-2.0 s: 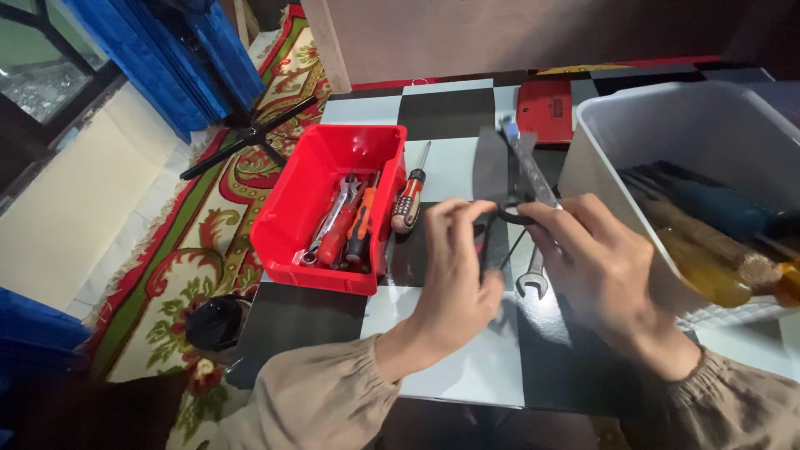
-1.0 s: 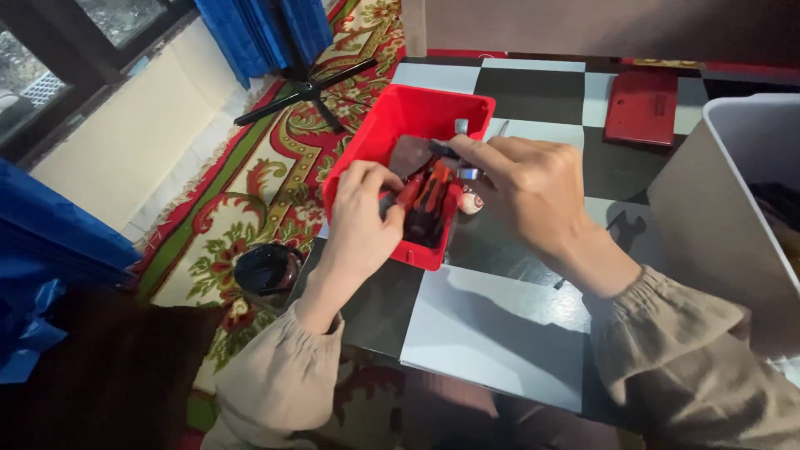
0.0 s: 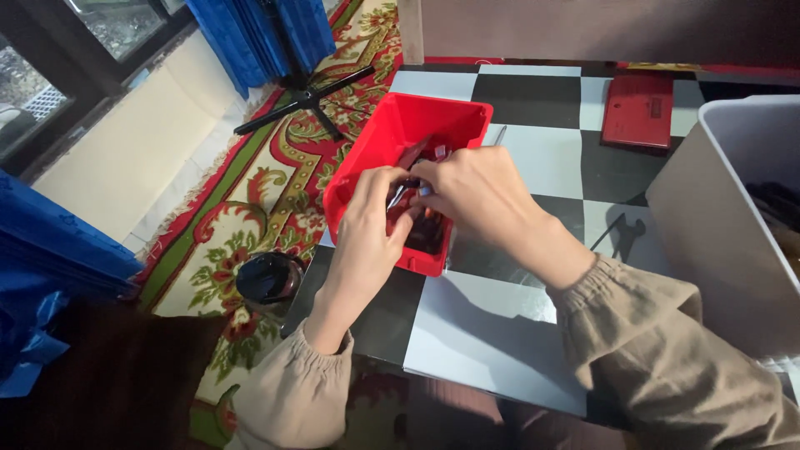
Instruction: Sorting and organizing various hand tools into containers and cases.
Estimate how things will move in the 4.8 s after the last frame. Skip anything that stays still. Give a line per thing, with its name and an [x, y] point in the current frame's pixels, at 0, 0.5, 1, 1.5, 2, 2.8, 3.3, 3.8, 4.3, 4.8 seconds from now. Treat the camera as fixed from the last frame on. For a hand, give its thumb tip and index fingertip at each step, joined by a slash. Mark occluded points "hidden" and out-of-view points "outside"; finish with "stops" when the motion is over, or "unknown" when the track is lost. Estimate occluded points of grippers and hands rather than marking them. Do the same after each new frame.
putty knife with dark handle: [406, 160] [406, 169] [404, 186] stops
chrome ring wrench: [432, 172] [444, 146] [435, 167] [430, 165] [421, 168] [435, 178] stops
open-end wrench: [626, 243] [626, 243] [626, 243] [626, 243] [626, 243] [626, 243] [626, 243] [627, 230] [627, 216] [628, 199]
left hand: [407, 214]/[401, 176] [386, 216]/[402, 193] [429, 206]/[418, 178] [389, 196]/[400, 174] [398, 195]/[403, 181] [447, 214]/[463, 196] [591, 283]/[583, 262] [586, 257]/[596, 244] [629, 269]/[658, 266] [628, 239]/[616, 198]
right hand: [425, 202]/[420, 176] [448, 158]/[435, 129] [429, 184]/[423, 137] [411, 221]/[420, 197] [428, 225]/[421, 185] [589, 234]/[580, 214] [630, 276]/[622, 263] [601, 281]/[597, 266] [606, 286]/[600, 273] [622, 223]/[624, 222]

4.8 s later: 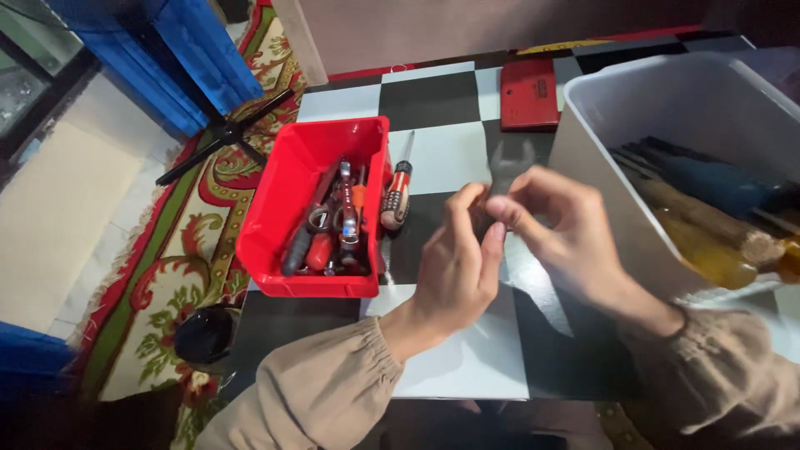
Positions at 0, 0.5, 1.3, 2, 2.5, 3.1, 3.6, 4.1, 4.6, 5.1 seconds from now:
open-end wrench: [502, 181] [372, 161] hidden hidden hidden hidden hidden hidden hidden hidden
red, white and black screwdriver: [399, 190] [399, 190] [399, 190] [399, 190] [399, 190] [399, 183] [675, 203] outside [741, 159] [602, 156]
left hand: [499, 226]/[479, 189] [341, 208]/[316, 168] [358, 197]/[347, 192] [349, 195]/[346, 176] [342, 179]/[336, 177] [366, 194]/[369, 180] [616, 242]/[668, 181] [720, 223]/[767, 230] [615, 137]/[611, 112] [612, 145]/[607, 124]
right hand: [496, 209]/[499, 207] [358, 187]/[369, 185] [344, 193]/[355, 179] [339, 188]/[354, 180] [389, 224]/[403, 199] [409, 247]/[417, 219] [671, 308]/[661, 243] outside [705, 196]/[688, 165] [638, 191]/[628, 152]

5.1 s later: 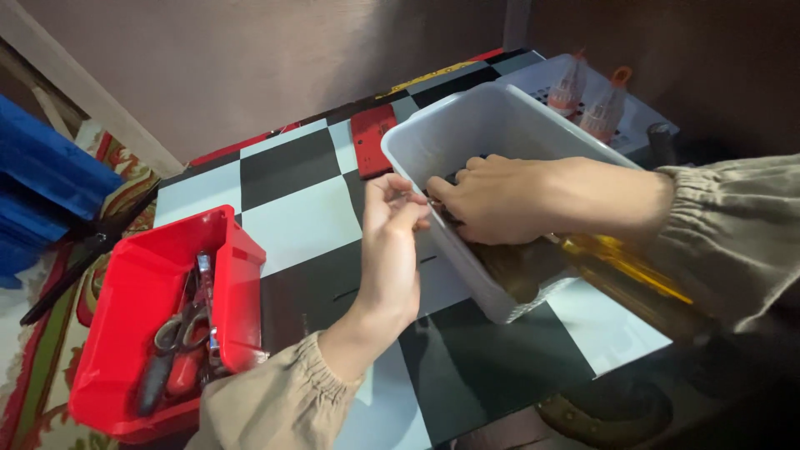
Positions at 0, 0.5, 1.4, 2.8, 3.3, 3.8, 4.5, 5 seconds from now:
red, white and black screwdriver: [431, 202] [461, 209] [232, 182] stops
white plastic basket of tools: [500, 188] [500, 188] [520, 190] [350, 212] [317, 190] [302, 188] [260, 166] [281, 165]
red snap-button tool case: [371, 139] [371, 139] [371, 139] [371, 139] [371, 139] [371, 139] [371, 139] [372, 123]
thin black hex key: [381, 278] [381, 278] [381, 278] hidden hidden [318, 306] hidden hidden
left hand: [417, 203]/[408, 184] [448, 214]/[433, 189] [598, 305]/[519, 243] [380, 275]/[343, 228] [343, 239]/[300, 211] [304, 237]/[270, 209] [245, 225]/[204, 184] [364, 305]/[344, 285]
right hand: [461, 231]/[447, 195] [493, 246]/[475, 184] [772, 231]/[741, 183] [499, 258]/[463, 204] [394, 350]/[368, 324] [346, 367]/[329, 327] [390, 219]/[383, 194] [356, 171]/[361, 161]

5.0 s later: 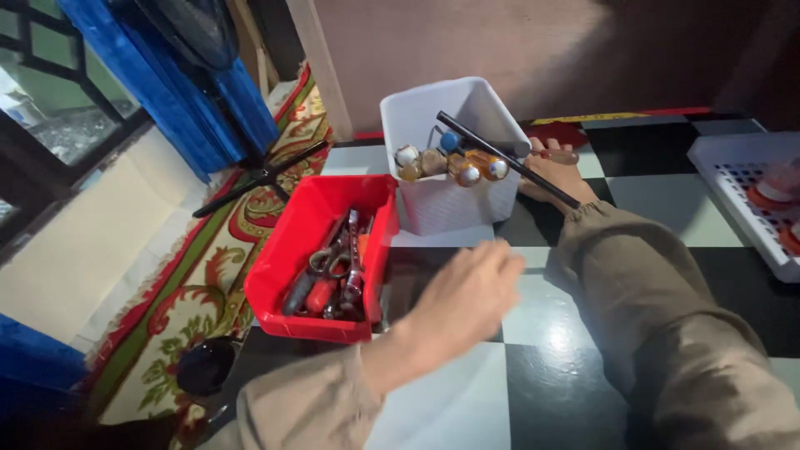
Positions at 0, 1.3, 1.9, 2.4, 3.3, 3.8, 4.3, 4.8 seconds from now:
red snap-button tool case: [556, 138] [630, 279] [635, 289] [649, 310] [643, 358] [602, 340] [587, 332] [596, 343]
small black basket of tools: outside outside outside outside [721, 275] [623, 251] [604, 244] [604, 244]
left hand: [520, 301]/[509, 274] [577, 315]/[568, 256] [577, 322]/[566, 260] [602, 344]/[567, 273] [615, 402]/[575, 313] [574, 374]/[539, 300] [559, 368]/[532, 301] [561, 362]/[531, 307]
right hand: [518, 178]/[526, 170] [597, 338]/[583, 250] [597, 339]/[573, 279] outside [683, 326]/[700, 310] [609, 297]/[619, 281] [587, 379]/[574, 320] [590, 373]/[580, 326]

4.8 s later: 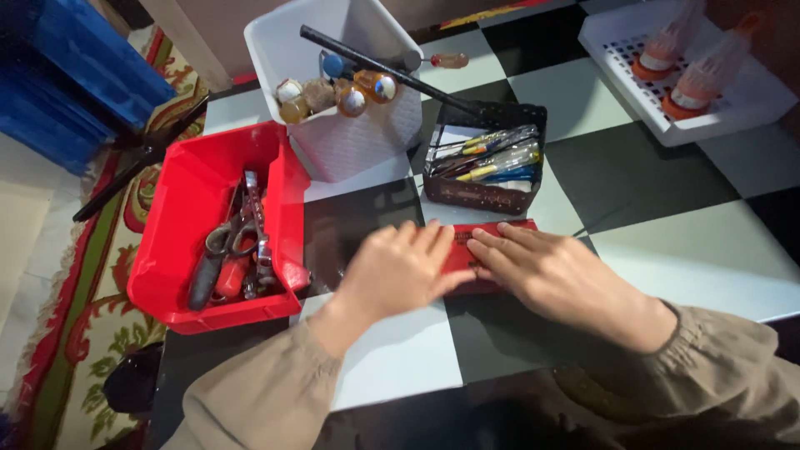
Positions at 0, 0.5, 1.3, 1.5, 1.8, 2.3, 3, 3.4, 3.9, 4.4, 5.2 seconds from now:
red snap-button tool case: [475, 256] [501, 269] [469, 263] [449, 247] [439, 248] [445, 240] [468, 241] [429, 277] stops
small black basket of tools: [485, 157] [485, 157] [485, 157] [485, 157] [485, 157] [485, 157] [485, 157] [516, 119] [561, 140] [567, 155] [570, 155]
thin black hex key: [590, 226] [590, 226] [590, 226] [590, 226] [590, 226] [590, 226] [567, 234] [578, 234] [556, 116] [561, 149] [534, 171]
left hand: [468, 279]/[432, 234] [472, 303]/[461, 243] [433, 310]/[485, 292] [440, 316]/[462, 277] [427, 333]/[443, 272] [450, 292]/[462, 230] [476, 256]/[487, 224] [481, 175]/[497, 136] [500, 192]/[522, 151] [508, 163]/[513, 163] [535, 212]/[500, 184]
right hand: [495, 280]/[478, 239] [543, 217]/[525, 189] [515, 232]/[515, 187] [506, 225]/[503, 199] [503, 206]/[493, 195] [496, 184]/[483, 154] [607, 232]/[605, 224] [636, 233]/[622, 223] [606, 111]/[592, 110] [583, 178]/[587, 163] [555, 199]/[568, 189]

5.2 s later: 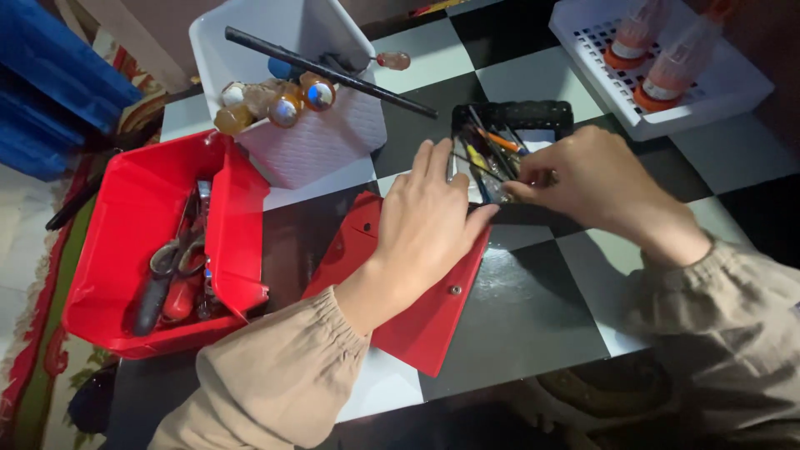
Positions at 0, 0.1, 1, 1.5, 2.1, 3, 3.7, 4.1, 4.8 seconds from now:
small black basket of tools: [510, 153] [507, 149] [486, 154] [500, 153] [494, 154] [501, 154] [487, 147] [486, 157] [476, 162]
slim black stick tool: hidden hidden [497, 134] [547, 68] [490, 138] hidden hidden hidden hidden
slim orange tool: [499, 140] [499, 140] [499, 140] [499, 140] [499, 140] [499, 140] [482, 108] [480, 122] hidden
left hand: [491, 209]/[455, 181] [491, 211]/[450, 184] [491, 227]/[497, 177] [505, 232]/[512, 185] [504, 230]/[509, 171] [506, 235]/[518, 180] [464, 201]/[484, 180] [468, 209]/[486, 191] [436, 267]/[411, 225]
right hand: [514, 192]/[529, 181] [502, 184]/[518, 170] [481, 122]/[488, 113] [555, 17]/[558, 17] [489, 119]/[492, 107] [510, 127]/[503, 112] [497, 111]/[499, 102] [504, 134]/[500, 128] [442, 182]/[440, 167]

